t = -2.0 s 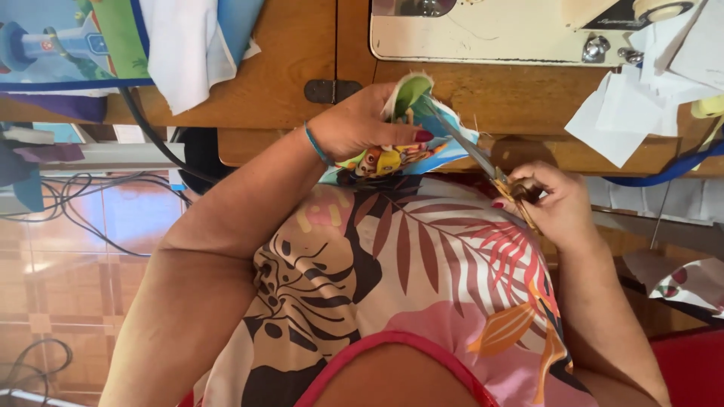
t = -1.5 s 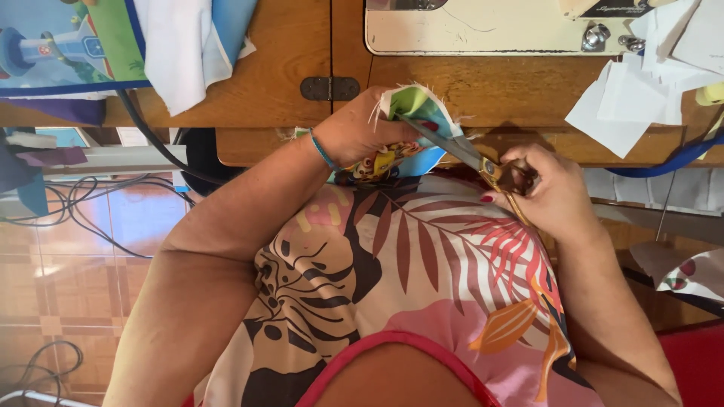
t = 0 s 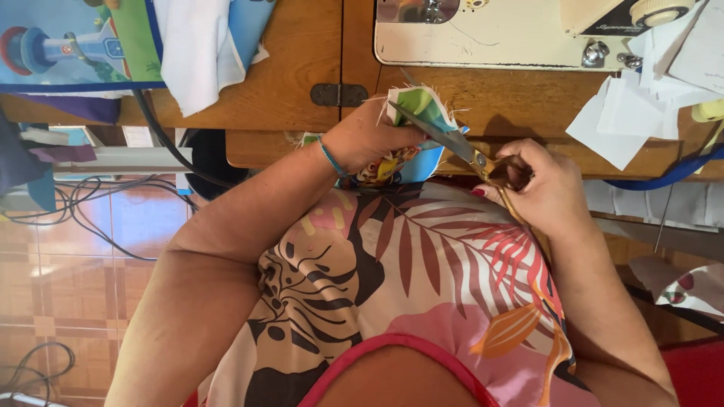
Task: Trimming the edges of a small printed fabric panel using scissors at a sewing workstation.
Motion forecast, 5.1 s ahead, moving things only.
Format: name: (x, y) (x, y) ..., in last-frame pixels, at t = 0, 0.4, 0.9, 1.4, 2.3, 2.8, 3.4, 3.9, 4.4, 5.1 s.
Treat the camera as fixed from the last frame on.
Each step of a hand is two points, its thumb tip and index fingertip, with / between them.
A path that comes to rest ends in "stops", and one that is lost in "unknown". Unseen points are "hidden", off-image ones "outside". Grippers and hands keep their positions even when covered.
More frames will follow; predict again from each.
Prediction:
cartoon-printed fabric panel: (402, 153) (403, 154) (388, 158) (391, 159) (390, 158) (391, 160) (385, 162) (386, 159) (387, 158) (385, 164)
gold-handled scissors: (477, 162) (480, 165) (486, 176) (478, 174) (475, 169) (472, 168) (469, 164) (475, 163) (466, 157) (460, 156)
left hand: (428, 138)/(434, 119) (429, 135)/(432, 120) (415, 129)/(412, 138) (410, 139)/(427, 137) (416, 137)/(426, 131) (418, 132)/(424, 125) (412, 123)/(415, 126) (398, 121)/(406, 117) (402, 116)/(407, 116) (408, 122)/(408, 137)
right hand: (477, 187)/(502, 156) (478, 185)/(500, 163) (493, 203)/(506, 173) (483, 207)/(499, 166) (478, 203)/(496, 163) (472, 192)/(493, 165) (474, 187)/(493, 160) (477, 183)/(498, 163) (467, 176)/(486, 157) (464, 180)/(484, 156)

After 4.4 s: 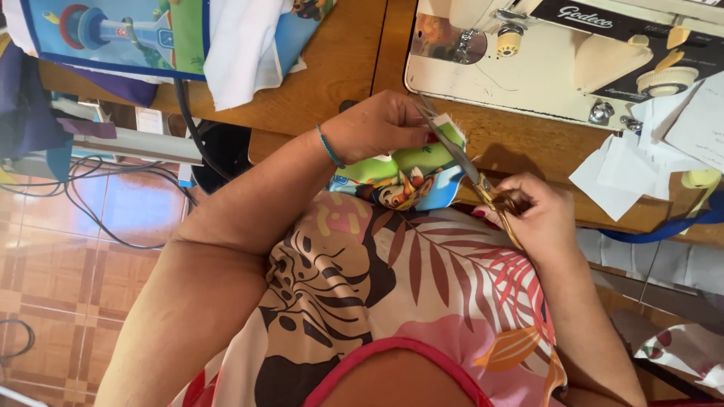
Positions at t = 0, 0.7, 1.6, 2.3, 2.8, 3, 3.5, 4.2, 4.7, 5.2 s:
cartoon-printed fabric panel: (407, 176) (404, 182) (403, 185) (386, 128) (397, 137) (395, 119) (379, 85) (379, 85) (379, 85) (393, 97)
gold-handled scissors: (481, 185) (474, 184) (468, 178) (528, 114) (519, 98) stops
thin white fabric strip: hidden hidden hidden (468, 129) (456, 121) (502, 108) (405, 179) hidden hidden hidden
left hand: (428, 140)/(432, 140) (431, 146)/(429, 159) (427, 145)/(431, 156) (389, 44)/(374, 32) (391, 161)/(381, 104) (393, 131)/(378, 75) (412, 178)/(430, 148) (191, 145)/(198, 152) (190, 149)/(197, 150) (361, 60)/(345, 51)
right hand: (477, 203)/(498, 188) (473, 207)/(494, 188) (468, 205)/(485, 191) (542, 149)/(558, 130) (469, 125)/(467, 113) (531, 108)/(528, 105) (413, 181)/(398, 167) (407, 166)/(406, 132) (411, 160)/(407, 129) (429, 159)/(424, 141)

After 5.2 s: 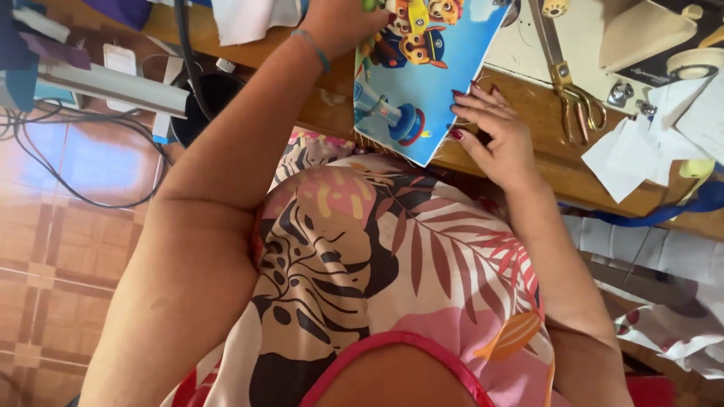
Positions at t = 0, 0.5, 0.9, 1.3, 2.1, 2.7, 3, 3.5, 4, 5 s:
cartoon-printed fabric panel: (419, 62) (425, 71) (416, 70) (408, 80) (429, 129) (417, 83) (420, 67) (413, 64) (411, 68) (416, 81)
gold-handled scissors: (560, 75) (560, 75) (560, 75) (560, 75) (560, 75) (550, 82) (544, 108) (563, 182) (528, 203) (517, 198)
left hand: (389, 17)/(371, 4) (381, 50)/(372, 33) (361, 43)/(366, 17) (359, 46)/(374, 11) (355, 60)/(366, 58) (430, 92)/(419, 21) (425, 64)/outside (452, 120)/(459, 64) (450, 124)/(461, 59) (449, 142)/(467, 76)
right hand: (455, 131)/(452, 112) (485, 114)/(473, 95) (479, 119)/(472, 95) (435, 156)/(426, 144) (486, 110)/(485, 104) (563, 134)/(574, 111) (548, 172)/(562, 143) (577, 217)/(593, 195) (535, 239)/(540, 214) (516, 225)/(521, 205)

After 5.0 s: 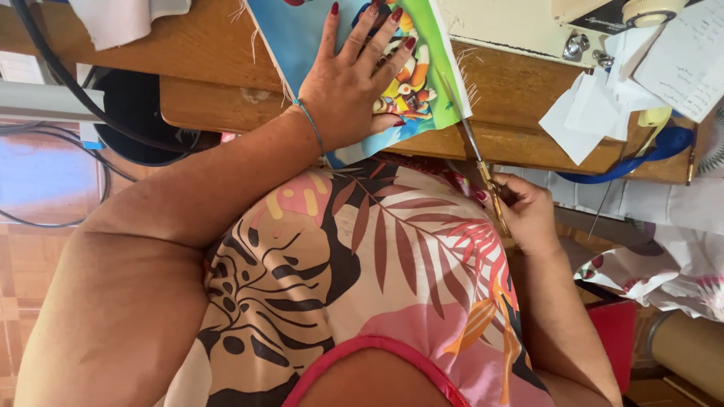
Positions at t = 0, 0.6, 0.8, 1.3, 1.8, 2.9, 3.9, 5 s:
gold-handled scissors: (484, 172) (488, 175) (486, 174) (486, 169) (484, 167) (481, 155) stops
left hand: (404, 124)/(414, 44) (405, 126)/(413, 45) (404, 127)/(411, 47) (405, 130)/(412, 51) (407, 136)/(409, 52) (409, 145)/(409, 57) (405, 154)/(414, 70) (402, 153)/(419, 76)
right hand: (485, 198)/(490, 176) (487, 199)/(491, 183) (484, 199)/(488, 182) (481, 194)/(487, 180) (478, 194)/(489, 178) (471, 185)/(483, 170) (474, 186)/(484, 171) (465, 184)/(473, 173)

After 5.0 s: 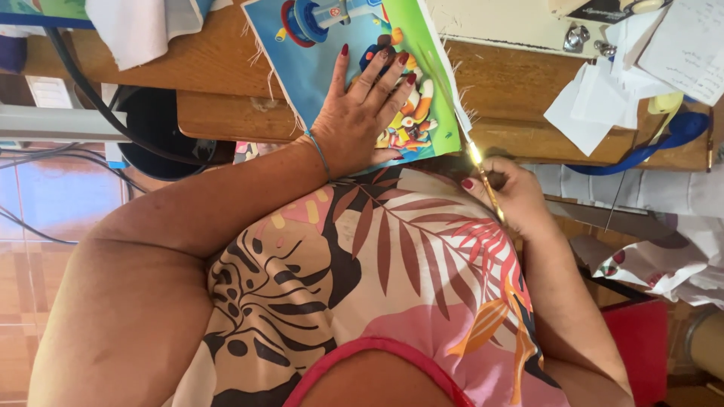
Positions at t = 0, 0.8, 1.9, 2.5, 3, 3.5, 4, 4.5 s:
cartoon-printed fabric panel: (355, 75) (360, 76) (370, 76) (378, 80) (379, 82) (383, 84) stops
left hand: (402, 157)/(414, 82) (403, 158)/(419, 88) (412, 163)/(441, 102) (414, 166)/(446, 109) (414, 167)/(446, 108) (416, 171)/(446, 111) stops
right hand: (467, 186)/(475, 174) (466, 182)/(471, 187) (466, 177)/(472, 186) (473, 182)/(480, 193) (470, 177)/(475, 174) (472, 179)/(473, 173) (473, 178)/(474, 178) (471, 177)/(473, 170)

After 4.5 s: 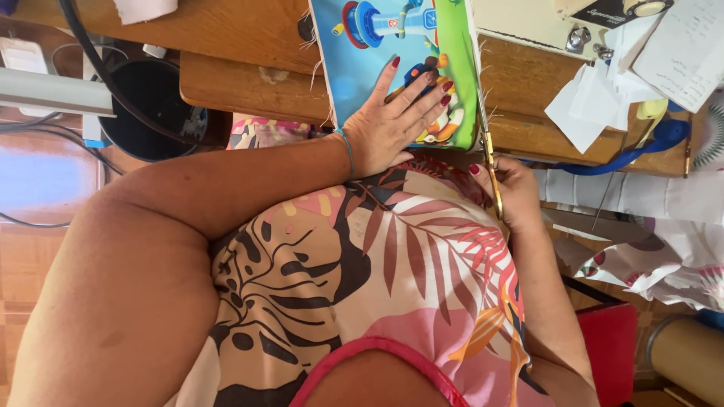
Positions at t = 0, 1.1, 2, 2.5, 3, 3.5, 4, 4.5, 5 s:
cartoon-printed fabric panel: (398, 72) (404, 81) (402, 83) (404, 89) (409, 95) (412, 94) (398, 87) (358, 81) (345, 77)
gold-handled scissors: (488, 144) (488, 143) (484, 141) (486, 145) (499, 147) (492, 143) (478, 111) (457, 96) (444, 82)
left hand: (418, 159)/(450, 104) (421, 133)/(431, 64) (420, 138)/(430, 68) (434, 65)/(433, 2) (449, 52)/(430, 16) (464, 50)/(461, 49) (444, 22)/(446, 17) outside/(386, 10) outside/(368, 7)
right hand: (472, 170)/(474, 164) (471, 171)/(477, 166) (468, 168)/(475, 166) (471, 166)/(470, 166) (480, 178)/(475, 170) (474, 166)/(471, 158) (460, 141)/(462, 127) (446, 128)/(446, 115) (436, 118)/(439, 108)

